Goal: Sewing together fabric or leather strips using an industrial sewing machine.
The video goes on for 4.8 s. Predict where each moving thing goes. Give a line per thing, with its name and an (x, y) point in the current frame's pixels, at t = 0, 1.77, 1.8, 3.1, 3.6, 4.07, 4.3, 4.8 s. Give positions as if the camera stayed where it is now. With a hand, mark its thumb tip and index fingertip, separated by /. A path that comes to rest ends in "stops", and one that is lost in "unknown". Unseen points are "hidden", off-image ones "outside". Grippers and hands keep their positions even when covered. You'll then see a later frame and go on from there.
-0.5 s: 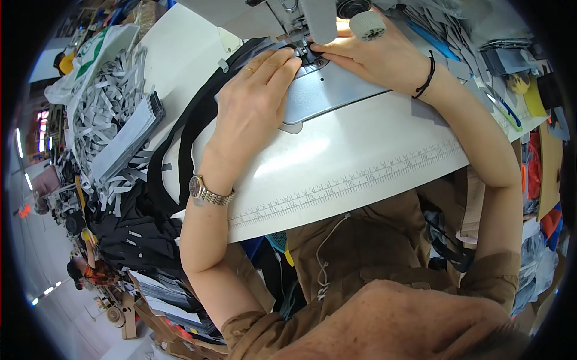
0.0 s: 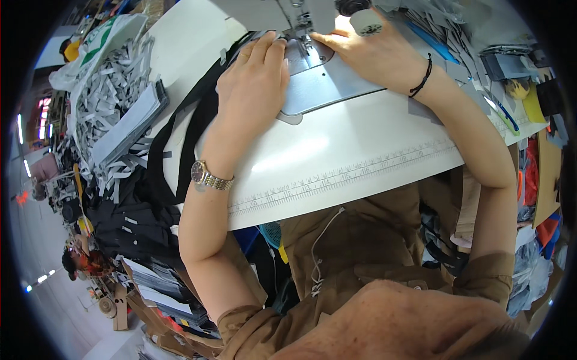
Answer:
black zipper loop with blue-gray fabric strip: (203, 106) (323, 152) (324, 151) (316, 134) (317, 117) (319, 99) (318, 99) (319, 120)
small gray fabric patch: hidden (396, 57) (396, 57) (396, 57) (396, 57) (390, 62) (370, 67) (322, 85)
left hand: (282, 60)/(281, 45) (303, 98)/(298, 71) (309, 107)/(303, 71) (296, 79)/(299, 63) (307, 82)/(306, 66) (304, 68)/(303, 56) (309, 74)/(312, 55) (298, 95)/(308, 77)
right hand: (344, 45)/(326, 35) (371, 187)/(353, 180) (369, 183)/(350, 176) (342, 122)/(320, 104) (344, 130)/(325, 116) (401, 66)/(402, 59) (369, 54)/(360, 46) (349, 118)/(331, 106)

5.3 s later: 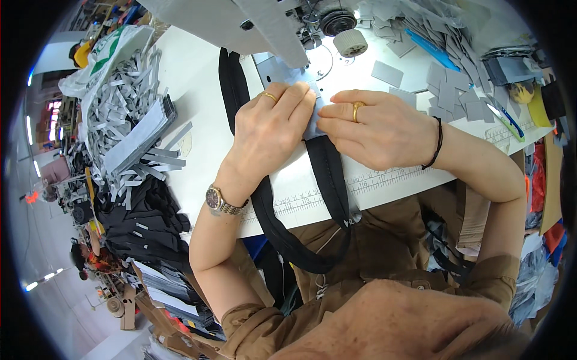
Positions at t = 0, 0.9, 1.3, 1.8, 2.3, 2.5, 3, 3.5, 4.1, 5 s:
black zipper loop with blue-gray fabric strip: (315, 133) (310, 108) (307, 103) (310, 99) (325, 151) (342, 164) (344, 152) (329, 154) (328, 142) (317, 126)
left hand: (300, 110)/(309, 93) (301, 90)/(297, 75) (289, 77)/(290, 61) (304, 72)/(292, 55) (328, 183)/(330, 161) (331, 205)/(343, 193) (264, 137)/(278, 109) (312, 134)/(300, 94) (307, 116)/(301, 81) (305, 110)/(292, 83)
right hand: (349, 140)/(346, 134) (339, 130)/(329, 109) (332, 120)/(318, 86) (337, 113)/(317, 78) (268, 112)/(227, 110) (238, 140)/(239, 135) (434, 274)/(433, 259) (360, 161)/(365, 155) (345, 109)/(339, 101) (360, 166)/(354, 158)

